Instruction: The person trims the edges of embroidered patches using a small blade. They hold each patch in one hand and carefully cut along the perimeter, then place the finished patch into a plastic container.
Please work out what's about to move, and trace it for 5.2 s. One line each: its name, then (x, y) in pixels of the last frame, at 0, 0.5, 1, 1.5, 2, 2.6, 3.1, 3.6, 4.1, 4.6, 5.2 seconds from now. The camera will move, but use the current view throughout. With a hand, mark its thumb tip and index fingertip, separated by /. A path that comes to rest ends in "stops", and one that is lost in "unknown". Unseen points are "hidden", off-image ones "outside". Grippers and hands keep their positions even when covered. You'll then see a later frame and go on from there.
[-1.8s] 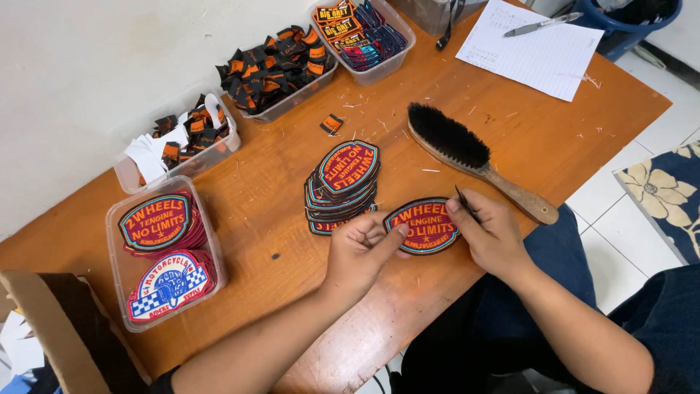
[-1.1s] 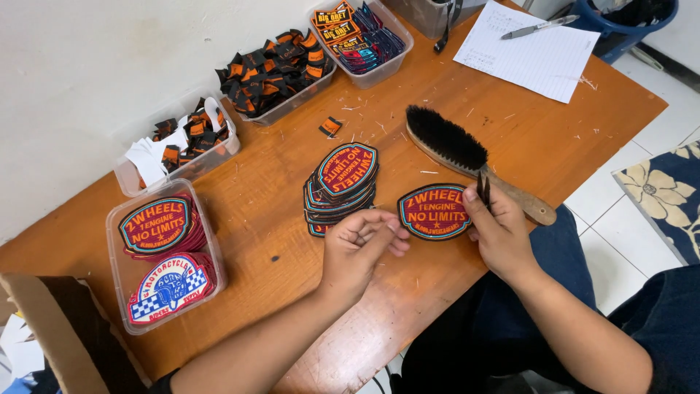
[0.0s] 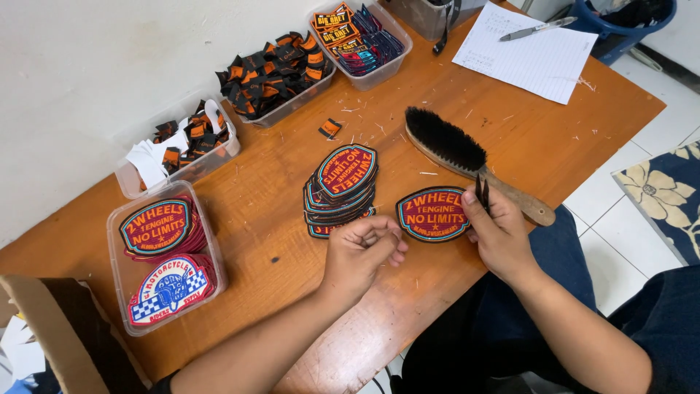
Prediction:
red 2 Wheels patch with white backing: (433, 214) (419, 222) (421, 238) (419, 242) (417, 240) (414, 235) (411, 241) (421, 229) (410, 241) (200, 218) (160, 233)
small black thread snips: (482, 194) (455, 269) (472, 227) (471, 228) (473, 219) (465, 217) (464, 216) (483, 213) (432, 221) (206, 166) (150, 204)
left hand: (400, 235)/(400, 230) (421, 250)/(417, 208) (408, 238)/(418, 215) (419, 248)/(421, 221) (408, 234)/(417, 215) (393, 227)/(408, 219) (383, 230)/(401, 230) (414, 265)/(405, 211) (397, 229)/(392, 199) (410, 272)/(431, 266) (433, 255)/(443, 228)
right hand: (468, 191)/(461, 202) (423, 255)/(427, 251) (434, 243)/(444, 210) (444, 222)/(443, 217) (446, 215)/(439, 218) (434, 218)/(431, 210) (437, 217)/(432, 214) (446, 221)/(451, 207) (404, 236)/(392, 212) (188, 204)/(193, 189) (140, 214)/(155, 203)

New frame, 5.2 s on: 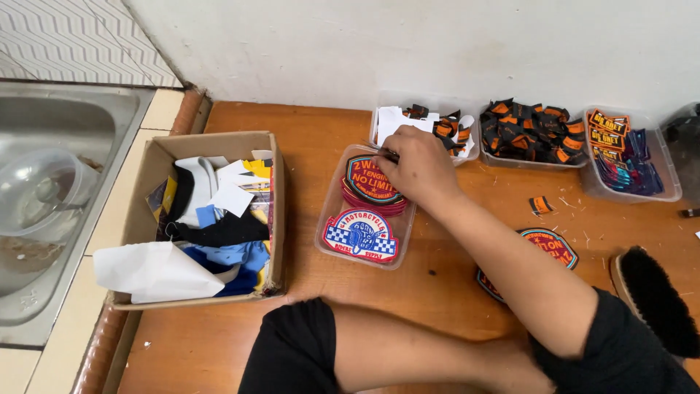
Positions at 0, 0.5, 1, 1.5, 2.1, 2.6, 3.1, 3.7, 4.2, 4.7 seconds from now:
red 2 Wheels patch with orange stitched back: (547, 246) (547, 246) (556, 251) (586, 255) (619, 366) (576, 336) (575, 316) (583, 308) (501, 312) (483, 311)
small black thread snips: (388, 156) (384, 177) hidden hidden outside outside outside outside outside outside
wooden brush with black bristles: (660, 312) (660, 312) (660, 312) (660, 312) (660, 312) (673, 338) outside (595, 389) outside outside
left hand: (566, 381)/(587, 364) outside/(598, 373) (562, 393)/outside (573, 385)/outside (583, 296)/(616, 348) (586, 347)/(599, 327) (557, 278)/(604, 295) (566, 309)/(596, 289) (539, 268)/(540, 323) (521, 260)/(516, 316)
right hand: (377, 157)/(391, 158) (372, 186)/(375, 172) (536, 265)/(561, 232) (592, 270)/(611, 256) (668, 381)/(657, 383) (650, 382)/outside outside outside outside outside

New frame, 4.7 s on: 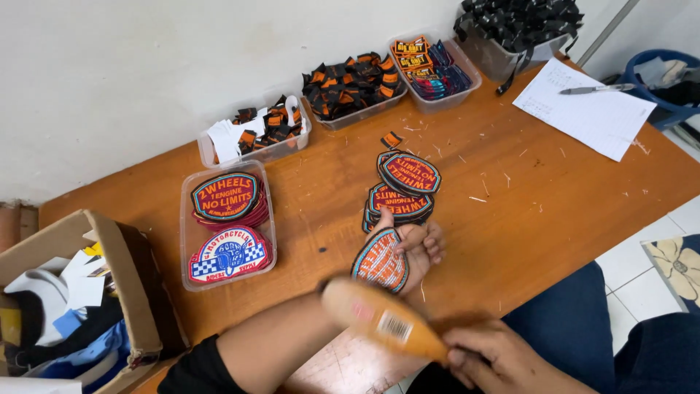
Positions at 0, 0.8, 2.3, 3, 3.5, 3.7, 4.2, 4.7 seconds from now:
red 2 Wheels patch with orange stitched back: (380, 264) (378, 264) (453, 256) (450, 250) stops
small black thread snips: (517, 313) (555, 265) (504, 254) (477, 246) (479, 247) (476, 247) (475, 247) (470, 245)
wooden brush with black bristles: (410, 333) (523, 220) (513, 211) stops
left hand: (383, 204)/(397, 254) (364, 198)/(400, 254) (474, 258)/(475, 250) (459, 249)/(474, 247) (463, 251)/(477, 252) (472, 250)/(481, 250) (482, 249)/(484, 251) (478, 252)/(480, 251)
right hand: (450, 355)/(456, 370) (536, 247)/(545, 232) (505, 256)/(498, 240) (473, 252)/(486, 240) (476, 253)/(490, 242) (475, 249)/(483, 246) (479, 251)/(484, 245) (476, 249)/(478, 245)

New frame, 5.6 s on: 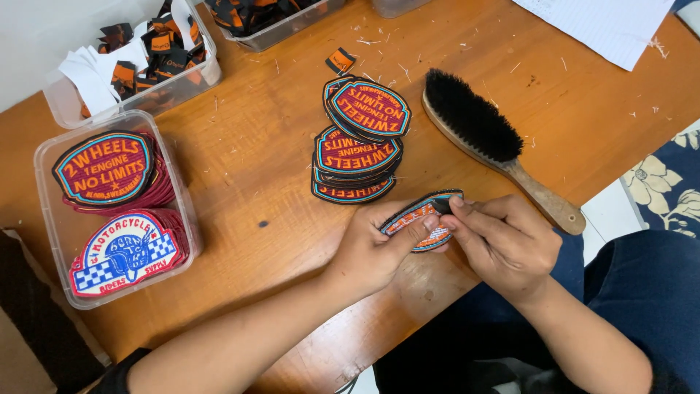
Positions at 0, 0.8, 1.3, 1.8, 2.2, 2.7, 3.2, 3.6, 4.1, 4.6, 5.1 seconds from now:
red 2 Wheels patch with orange stitched back: (421, 221) (413, 211) (417, 214) (419, 215) (415, 210) (416, 202) (421, 202) (421, 199) (426, 202) (431, 209) (421, 216)
small black thread snips: (443, 206) (473, 212) (476, 212) (475, 211) (471, 212) (457, 202) (455, 202) (453, 199) (459, 201) (462, 206) (446, 205)
left hand: (451, 222)/(455, 224) (421, 207)/(438, 196) (427, 213)/(444, 201) (454, 212)/(455, 203) (443, 207)/(447, 197) (419, 195)/(429, 166) (424, 201)/(436, 168) (427, 200)/(435, 166) (427, 201)/(441, 169) (428, 217)/(446, 192) (428, 205)/(436, 196)
right hand: (449, 210)/(451, 205) (458, 210)/(476, 194) (461, 211)/(480, 192) (460, 205)/(475, 189) (451, 208)/(468, 193) (448, 206)/(463, 178) (443, 207)/(465, 167) (446, 203)/(461, 167) (455, 201)/(472, 173) (450, 208)/(480, 180) (433, 207)/(452, 195)

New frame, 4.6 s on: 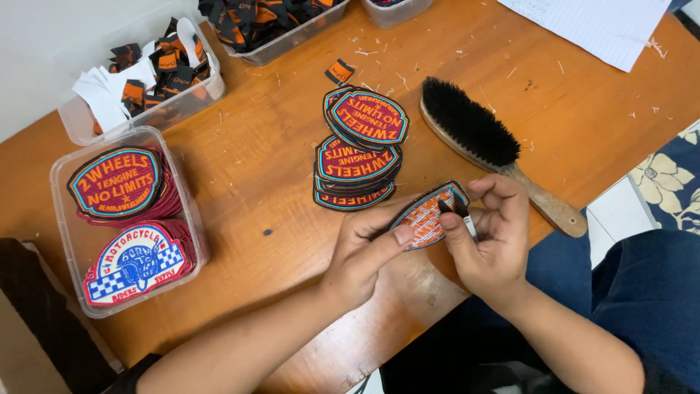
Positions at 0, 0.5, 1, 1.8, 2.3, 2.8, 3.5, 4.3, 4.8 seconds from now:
red 2 Wheels patch with orange stitched back: (428, 217) (417, 224) (407, 225) (408, 227) (410, 227) (417, 231) (425, 245) stops
small black thread snips: (459, 212) (444, 211) (426, 213) (428, 215) (429, 216) (444, 209) (483, 214) (480, 218) (489, 213)
left hand: (422, 226)/(440, 200) (423, 213)/(432, 204) (417, 215)/(424, 211) (411, 218)/(413, 217) (410, 220)/(414, 220) (416, 222)/(421, 222) (427, 221)/(428, 233) (420, 215)/(427, 233) (417, 210)/(422, 235)
right hand: (447, 215)/(477, 186) (430, 214)/(450, 201) (426, 222)/(431, 196) (431, 225)/(429, 211) (438, 222)/(432, 219) (457, 209)/(453, 237) (445, 213)/(445, 213) (430, 234)/(440, 212) (446, 214)/(445, 205)

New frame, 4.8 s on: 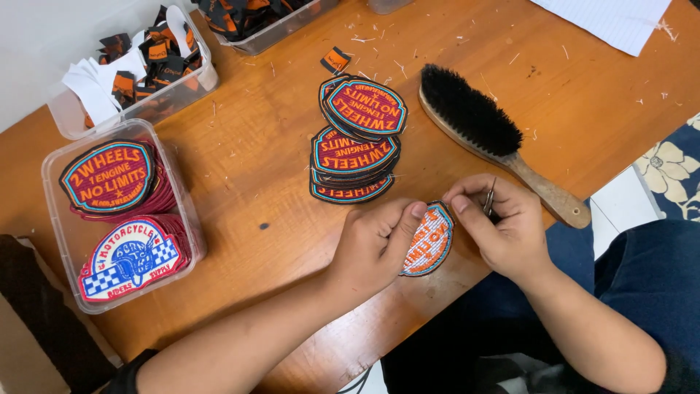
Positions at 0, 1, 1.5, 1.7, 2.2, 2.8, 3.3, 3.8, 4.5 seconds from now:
red 2 Wheels patch with orange stitched back: (423, 239) (405, 225) (404, 226) (403, 227) (420, 245) (419, 245) (415, 240) (400, 224) (399, 224)
small black thread snips: (490, 204) (443, 204) (439, 203) (437, 203) (474, 203) (477, 203) (477, 199) (443, 212) (431, 208)
left hand: (415, 201)/(421, 227) (420, 205)/(423, 185) (421, 208)/(424, 193) (425, 206)/(428, 190) (416, 216)/(427, 238) (422, 224)/(430, 234) (415, 222)/(429, 224) (405, 215)/(408, 206) (402, 213)/(405, 212)
right hand: (446, 205)/(445, 195) (431, 207)/(423, 178) (430, 205)/(420, 179) (430, 207)/(418, 184) (443, 201)/(439, 199) (449, 192)/(445, 200) (455, 203)/(448, 178) (430, 211)/(434, 194) (432, 210)/(424, 191)

